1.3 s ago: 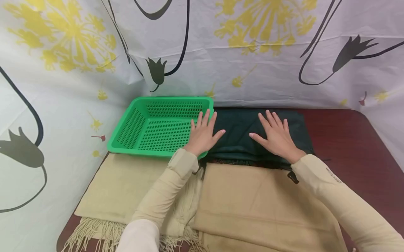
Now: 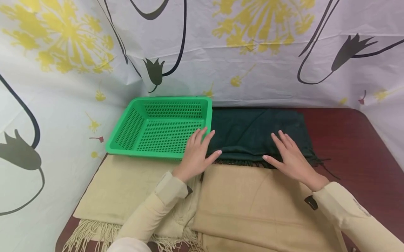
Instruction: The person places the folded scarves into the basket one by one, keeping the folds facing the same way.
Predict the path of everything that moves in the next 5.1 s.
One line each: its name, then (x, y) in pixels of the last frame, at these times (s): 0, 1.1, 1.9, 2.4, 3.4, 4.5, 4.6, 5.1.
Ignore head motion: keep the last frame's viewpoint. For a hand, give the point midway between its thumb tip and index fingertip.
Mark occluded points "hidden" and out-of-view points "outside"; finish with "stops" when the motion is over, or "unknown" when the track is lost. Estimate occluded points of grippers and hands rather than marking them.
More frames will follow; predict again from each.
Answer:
left hand: (220, 141) (213, 163) (212, 175) (211, 177) (211, 185) stops
right hand: (272, 146) (287, 155) (297, 168) (303, 172) (311, 182) (322, 186) (323, 186) (324, 189)

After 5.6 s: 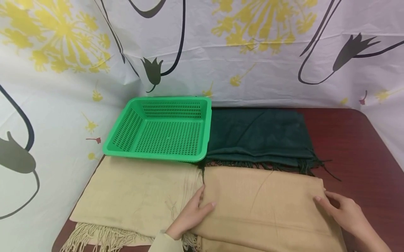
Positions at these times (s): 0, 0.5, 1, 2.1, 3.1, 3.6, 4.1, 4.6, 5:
left hand: (212, 192) (214, 193) (219, 194) (223, 192) (223, 193) (223, 195) (221, 193) (217, 192) (215, 192)
right hand: (326, 194) (324, 203) (322, 205) unknown

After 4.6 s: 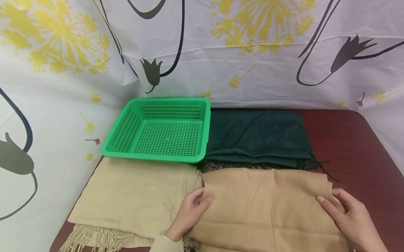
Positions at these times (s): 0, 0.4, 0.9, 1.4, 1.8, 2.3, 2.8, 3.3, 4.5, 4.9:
tan folded scarf: (266, 213) (265, 212) (262, 210) (259, 209) (258, 208) (254, 204) (248, 199) (241, 193) (225, 175) (215, 169)
left hand: (216, 193) (214, 193) (205, 193) (198, 192) (196, 192) (191, 189) (183, 183) (177, 178) (161, 162) (153, 157)
right hand: (325, 199) (325, 197) (327, 198) (324, 195) (324, 194) (322, 189) (313, 180) (306, 174) (289, 157) (279, 150)

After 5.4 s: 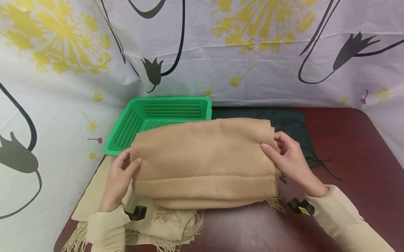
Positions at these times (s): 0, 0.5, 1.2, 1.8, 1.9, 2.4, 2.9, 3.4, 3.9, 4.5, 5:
tan folded scarf: (205, 164) (198, 164) (188, 160) (183, 155) (183, 154) (181, 151) (179, 148) (176, 144) (173, 143) (169, 141) (168, 139)
left hand: (144, 154) (138, 155) (130, 150) (127, 144) (127, 143) (124, 140) (123, 133) (121, 126) (120, 123) (119, 117) (119, 112)
right hand: (268, 144) (259, 142) (248, 140) (242, 133) (241, 133) (239, 131) (237, 128) (232, 123) (227, 120) (221, 116) (217, 112)

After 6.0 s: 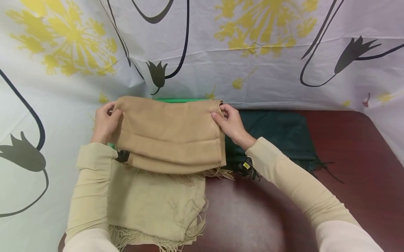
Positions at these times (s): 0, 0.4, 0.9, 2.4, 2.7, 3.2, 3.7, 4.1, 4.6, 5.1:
tan folded scarf: (170, 137) (169, 136) (168, 135) (168, 130) stops
left hand: (124, 106) (123, 101) (125, 99) (125, 96) (126, 96) (128, 98) (128, 101) (130, 103) (131, 105) (133, 106)
right hand: (217, 112) (214, 111) (213, 110) (210, 106) stops

